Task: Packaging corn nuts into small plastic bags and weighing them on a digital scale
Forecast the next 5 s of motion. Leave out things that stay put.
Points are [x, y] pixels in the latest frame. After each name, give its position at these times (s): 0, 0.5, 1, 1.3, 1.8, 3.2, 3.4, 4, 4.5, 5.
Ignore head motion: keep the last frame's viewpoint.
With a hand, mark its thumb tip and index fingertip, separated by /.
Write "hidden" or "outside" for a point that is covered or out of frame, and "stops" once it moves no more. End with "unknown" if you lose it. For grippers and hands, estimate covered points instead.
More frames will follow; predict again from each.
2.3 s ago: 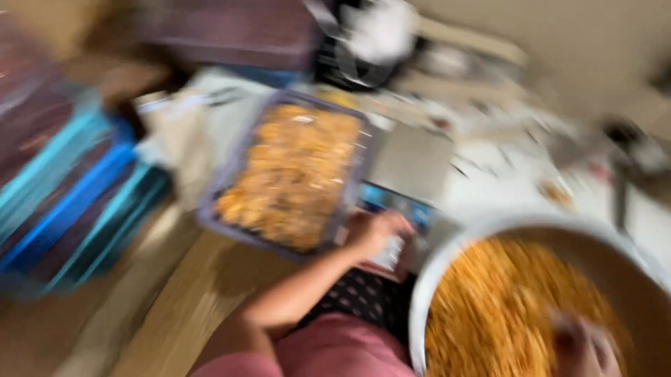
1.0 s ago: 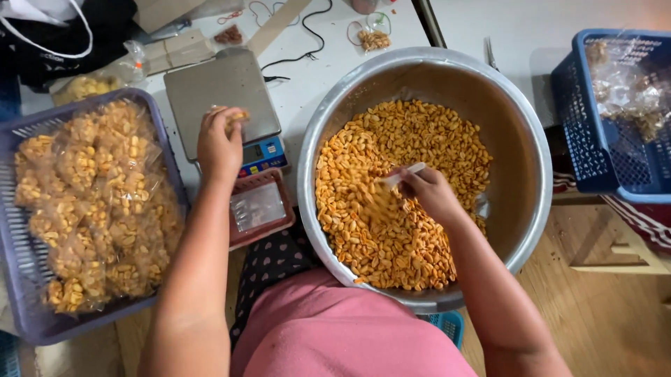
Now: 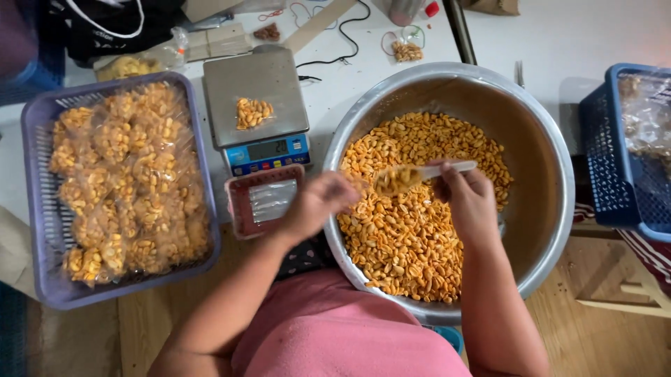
plastic soup spoon: [417, 175] [429, 166] [482, 174] [485, 188] [478, 190] [487, 198] [474, 191] [421, 207] [438, 198] [421, 195]
small clear bag of corn nuts: [254, 113] [254, 113] [254, 113] [259, 114] [350, 188] [245, 107] stops
small clear bag of corn nuts: [351, 192] [385, 194] [303, 89] [249, 85] [249, 85] [269, 151] [168, 180] hidden hidden hidden
small clear bag of corn nuts: hidden hidden hidden hidden hidden hidden hidden hidden [279, 182] [388, 210]
left hand: [353, 192]/[352, 189] [387, 214]/[386, 193] [306, 89]/[309, 94] [279, 123]/[261, 106] [342, 174]/[351, 156] [240, 133]/[222, 114] [177, 189]/[179, 184] [271, 213]/[277, 199] [285, 175]/[290, 181] [393, 227]/[390, 212]
right hand: [448, 167]/[434, 165] [460, 165]/[444, 157] [516, 174]/[502, 168] [520, 189]/[504, 185] [513, 193]/[498, 187] [520, 198]/[507, 193] [505, 192]/[494, 186] [446, 204]/[438, 207] [460, 193]/[444, 192] [452, 192]/[436, 187]

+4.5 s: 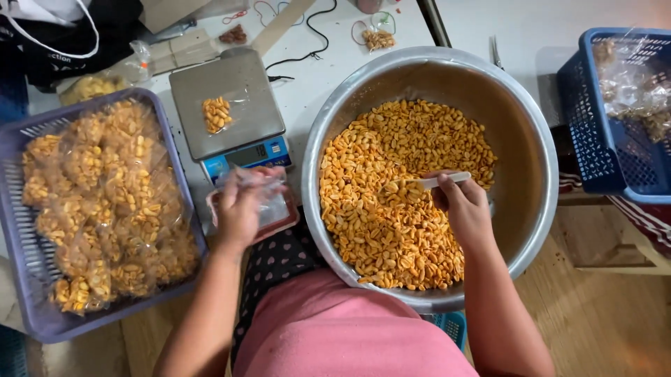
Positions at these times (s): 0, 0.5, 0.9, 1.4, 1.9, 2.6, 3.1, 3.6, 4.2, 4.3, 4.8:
plastic soup spoon: [421, 184] [400, 184] [431, 158] [451, 171] [440, 168] [462, 173] [458, 170] [416, 160] [381, 171] [386, 172] [405, 156]
small clear bag of corn nuts: [218, 114] [218, 114] [218, 114] [231, 113] [365, 197] [258, 104] [229, 159] hidden hidden hidden hidden
small clear bag of corn nuts: [260, 186] [372, 202] [361, 205] [219, 83] [220, 122] [220, 122] hidden hidden hidden hidden hidden
small clear bag of corn nuts: hidden hidden hidden hidden hidden hidden hidden hidden hidden [265, 200] [365, 190]
left hand: [264, 179]/[269, 184] [378, 219]/[375, 203] [358, 190]/[365, 185] [252, 106]/[222, 78] [374, 216]/[379, 177] [257, 106]/[268, 107] [206, 157]/[207, 153] [176, 216]/[132, 197] [261, 213]/[263, 199] [253, 199]/[265, 193] [373, 202]/[367, 191]
right hand: [442, 177]/[427, 177] [430, 178]/[414, 175] [468, 154]/[455, 146] [485, 168]/[472, 164] [473, 170]/[461, 160] [499, 177]/[483, 169] [492, 175]/[480, 165] [446, 160]/[439, 147] [393, 166]/[383, 168] [402, 163]/[392, 165] [438, 157]/[419, 163]

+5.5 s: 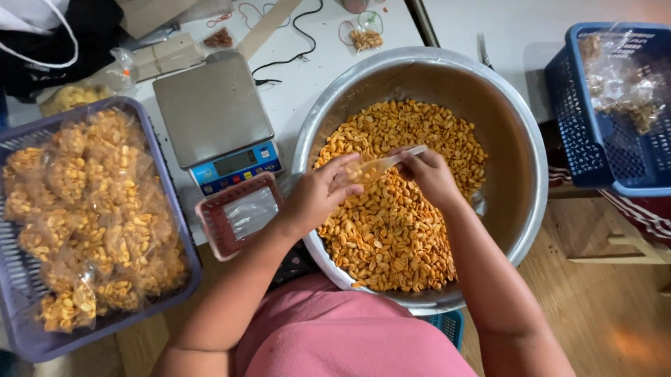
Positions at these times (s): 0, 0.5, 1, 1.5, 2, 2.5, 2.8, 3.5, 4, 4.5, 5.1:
plastic soup spoon: [384, 164] [390, 161] [386, 177] [386, 153] [386, 174] [411, 154] [402, 166] [446, 174] [455, 179] [449, 185] [416, 192]
small clear bag of corn nuts: [350, 176] [364, 186] [324, 156] [208, 131] [208, 131] [208, 131] [208, 131] [216, 141] [335, 210] [346, 205] [272, 163]
small clear bag of corn nuts: hidden hidden hidden hidden [253, 208] [356, 200] [359, 195] [202, 109] [202, 109] [202, 109] [202, 95]
left hand: [360, 192]/[357, 156] [378, 211]/[365, 158] [323, 153]/[333, 151] [249, 204]/[247, 201] [239, 201]/[250, 197] [359, 211]/[358, 197] [367, 207]/[365, 184] [231, 149]/[226, 147] [331, 195]/[340, 176] [341, 192]/[346, 189] [244, 125]/[218, 95]
right hand: [404, 155]/[396, 157] [422, 162]/[408, 160] [404, 174]/[392, 174] [403, 149]/[395, 146] [400, 164]/[392, 168] [440, 147]/[423, 148] [435, 186]/[411, 180] [476, 186]/[466, 178] [488, 191]/[477, 181] [477, 191]/[464, 185] [441, 188]/[428, 185]

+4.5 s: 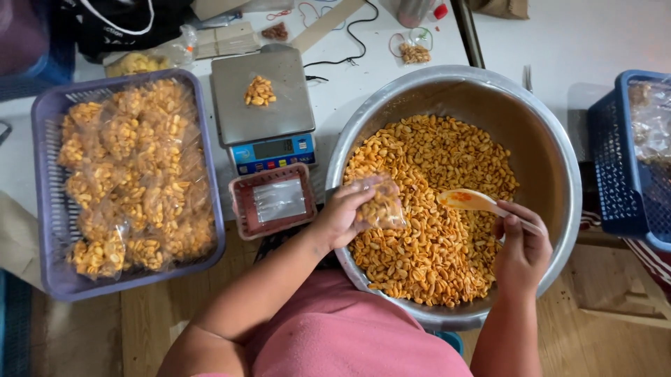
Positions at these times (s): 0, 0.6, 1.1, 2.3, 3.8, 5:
plastic soup spoon: [485, 204] [450, 206] [438, 207] [483, 188] [504, 215] [485, 204]
small clear bag of corn nuts: [380, 206] [316, 153] [262, 109] [262, 109] [374, 217] [251, 108]
small clear bag of corn nuts: [260, 91] [263, 79] [362, 158] [395, 216] [259, 82] hidden
left hand: [375, 193]/[379, 191] [291, 115]/[274, 82] [377, 172]/[369, 168] [400, 222]/[414, 206] [376, 193]/[390, 191] [156, 207]/[107, 194]
right hand: [513, 214]/[501, 206] [476, 206]/[463, 201] [461, 204]/[448, 201] [521, 195]/[507, 189] [541, 222]/[527, 215] [523, 210]/[510, 201]

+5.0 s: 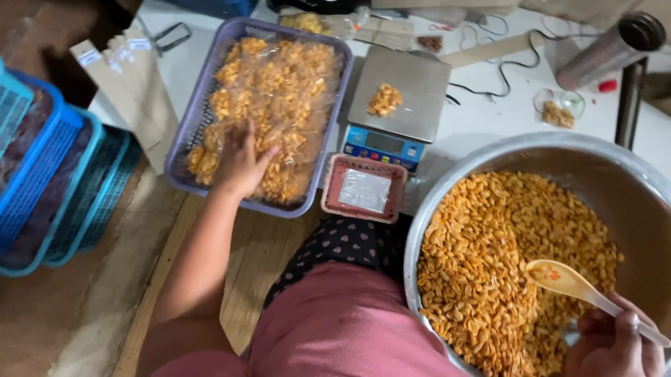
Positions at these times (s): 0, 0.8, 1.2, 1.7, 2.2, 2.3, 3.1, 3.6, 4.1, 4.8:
plastic soup spoon: [582, 289] [541, 312] [581, 286] [603, 288] [550, 313] [541, 304] [598, 289] [605, 292] [595, 326] [580, 299]
small clear bag of corn nuts: [385, 99] [385, 99] [385, 99] [385, 99] [385, 99] [394, 115] [486, 273] [493, 266] [401, 73] [387, 109]
small clear bag of corn nuts: hidden [379, 189] [482, 264] [477, 265] [451, 204] [445, 192] [405, 99] [405, 99] [398, 100] hidden
left hand: [278, 144]/[245, 116] [373, 174]/[379, 179] [479, 266]/[483, 263] [486, 261]/[498, 260] [416, 120]/[409, 84] [428, 112]/[415, 64] [472, 294]/[510, 265] [491, 271]/[509, 259] [421, 112]/[413, 80] [236, 131]/[224, 115]
right hand: [629, 315]/[616, 299] [570, 313]/[553, 313] [628, 302]/[603, 288] [629, 329]/[614, 313] [581, 327]/[568, 324] [579, 320]/[563, 318] [645, 308]/[621, 291] [655, 314]/[637, 301] [642, 347]/[624, 334] [614, 315]/[614, 309]

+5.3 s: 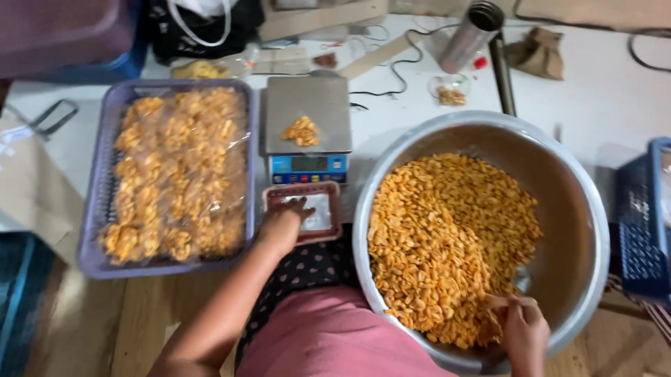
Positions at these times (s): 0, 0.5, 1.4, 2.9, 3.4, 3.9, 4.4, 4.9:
plastic soup spoon: [495, 302] [494, 256] [520, 238] [521, 272] [503, 271] [511, 277] stops
small clear bag of corn nuts: [301, 131] [301, 131] [301, 131] [401, 240] [352, 183] [300, 123] stops
small clear bag of corn nuts: hidden [328, 191] [399, 181] [312, 111] [312, 111] [404, 194] [423, 242] [378, 151]
left hand: [305, 219]/[314, 212] [326, 182]/[333, 185] [393, 166]/[404, 167] [397, 220]/[408, 219] [306, 143]/[309, 120] [393, 183]/[392, 185] [419, 234]/[436, 230] [369, 144]/[377, 148]
right hand: [514, 300]/[506, 299] [524, 256]/[510, 257] [550, 257]/[542, 249] [554, 287]/[543, 279] [532, 281]/[522, 274] [538, 289]/[531, 282] stops

